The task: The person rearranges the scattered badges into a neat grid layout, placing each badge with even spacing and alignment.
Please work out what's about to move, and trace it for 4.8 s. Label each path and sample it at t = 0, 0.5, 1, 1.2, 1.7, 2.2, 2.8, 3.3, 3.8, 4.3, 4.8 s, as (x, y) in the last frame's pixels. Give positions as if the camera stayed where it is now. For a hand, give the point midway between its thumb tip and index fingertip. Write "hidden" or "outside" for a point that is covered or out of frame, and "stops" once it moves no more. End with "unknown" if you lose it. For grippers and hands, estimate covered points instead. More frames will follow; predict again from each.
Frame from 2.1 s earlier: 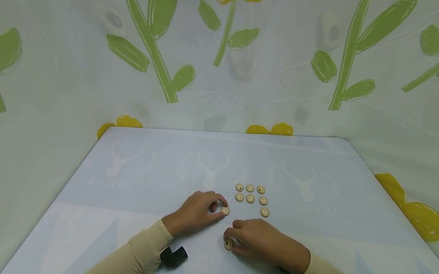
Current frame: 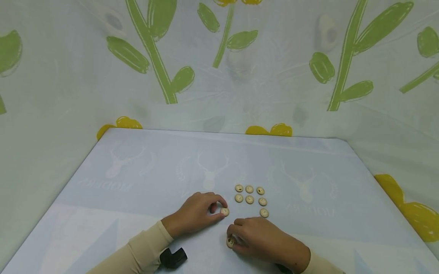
round cream badge with dark mark: (230, 242) (231, 239) (232, 238) (232, 237) (233, 237) (232, 237) (232, 236) (233, 236) (238, 224) (244, 217) (248, 214)
right hand: (230, 244) (231, 241) (232, 240) (232, 240) (232, 240) (232, 240) (232, 239) (232, 238) (237, 226) (243, 219) (247, 216)

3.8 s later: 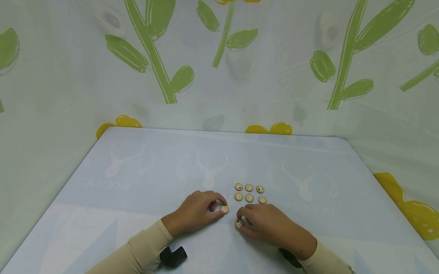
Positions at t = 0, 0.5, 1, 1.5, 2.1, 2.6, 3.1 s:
round cream badge with dark mark: (239, 224) (245, 217) (249, 213) (251, 212) stops
round cream badge: (224, 209) (225, 210) (225, 210) (225, 211) (225, 211) (228, 207) (238, 211)
left hand: (224, 211) (225, 212) (225, 212) (225, 213) (225, 213) (227, 209) (237, 212)
right hand: (238, 226) (244, 219) (248, 215) (249, 214) stops

